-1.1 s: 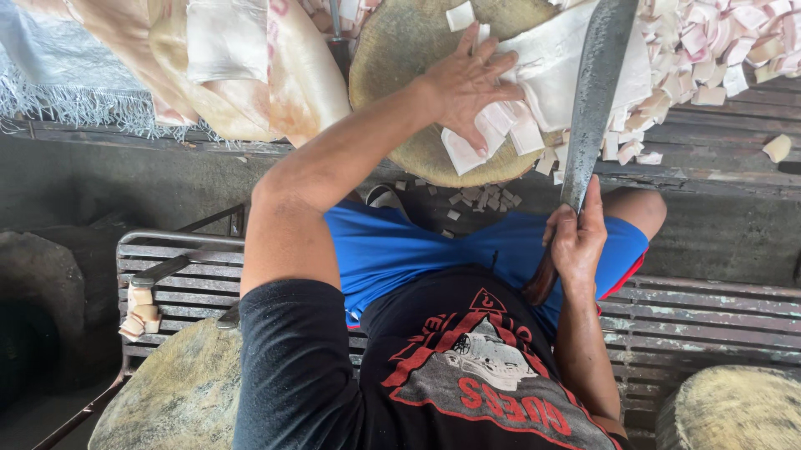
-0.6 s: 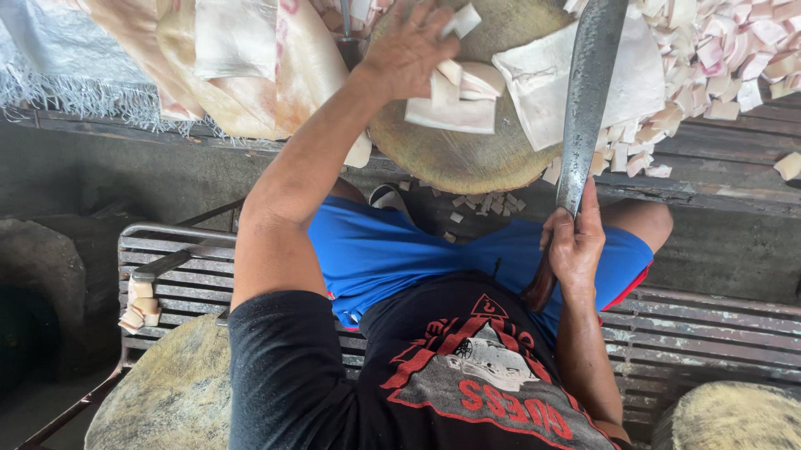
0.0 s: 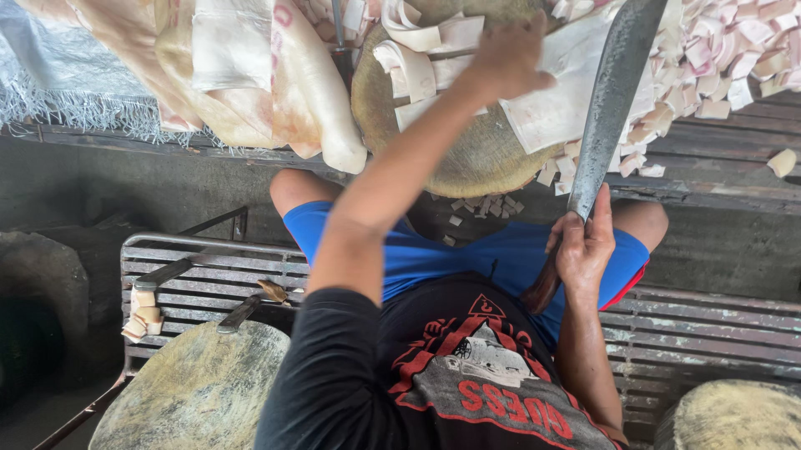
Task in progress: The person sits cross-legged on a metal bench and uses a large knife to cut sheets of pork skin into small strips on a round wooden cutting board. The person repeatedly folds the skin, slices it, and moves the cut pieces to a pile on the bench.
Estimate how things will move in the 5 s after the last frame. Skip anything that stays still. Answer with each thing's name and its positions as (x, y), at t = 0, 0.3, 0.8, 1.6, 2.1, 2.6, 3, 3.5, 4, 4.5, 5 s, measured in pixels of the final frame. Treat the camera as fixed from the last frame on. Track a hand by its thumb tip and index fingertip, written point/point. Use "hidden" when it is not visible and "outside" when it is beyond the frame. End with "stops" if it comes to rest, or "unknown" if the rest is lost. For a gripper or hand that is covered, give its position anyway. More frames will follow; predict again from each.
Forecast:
large knife: (603, 125) (610, 126) (608, 122) (587, 132) (602, 145) (582, 132) (543, 135) (526, 143) (529, 152) (535, 159) (559, 139)
pork skin strip: (403, 25) (403, 25) (399, 18) (393, 6) (518, 110) (514, 151) (516, 152) (505, 153) (502, 159) (497, 159) hidden
long flat pork skin strip: (418, 115) (418, 115) (418, 115) (418, 115) (418, 115) (418, 115) (418, 115) (418, 115) (418, 115) (418, 115) (465, 126)
left hand: (549, 84)/(545, 5) (567, 77)/(556, 51) (439, 9)/outside (415, 45)/(415, 21) (489, 124)/(484, 111) (498, 170)/(513, 139) (501, 175)/(507, 132) (474, 176)/(470, 157) (490, 170)/(489, 153) (491, 173)/(486, 150) (450, 139)/(436, 99)
right hand: (574, 217)/(608, 184) (576, 219)/(611, 187) (572, 221)/(607, 185) (562, 227)/(592, 189) (577, 237)/(610, 199) (583, 239)/(612, 206) (565, 250)/(578, 208) (556, 249)/(563, 210) (558, 260)/(568, 220) (555, 262)/(569, 225) (580, 244)/(594, 210)

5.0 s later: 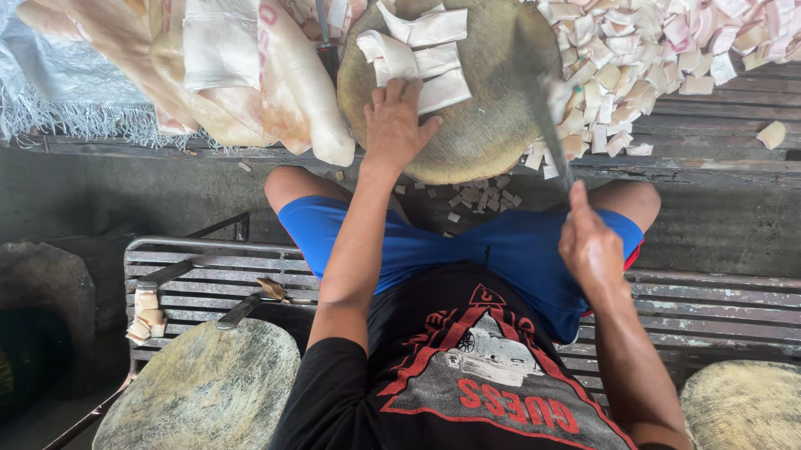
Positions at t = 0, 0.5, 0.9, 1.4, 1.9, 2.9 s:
large knife: (542, 115) (554, 105) (551, 107) (473, 121) (496, 138) (563, 99)
long flat pork skin strip: (437, 94) (479, 94) (487, 95) (430, 118) (387, 113) (519, 95)
short flat pork skin strip: (437, 60) (437, 60) (468, 66) (449, 86) stops
left hand: (435, 123)/(419, 84) (473, 136)/(477, 95) (461, 115)/(464, 82) (406, 114)/(415, 98) (367, 116)/(372, 96) (487, 136)/(495, 118)
right hand: (571, 218)/(581, 183) (575, 204)/(586, 166) (575, 204)/(585, 166) (549, 195)/(533, 159) (598, 228)/(580, 191) (579, 203)/(593, 169)

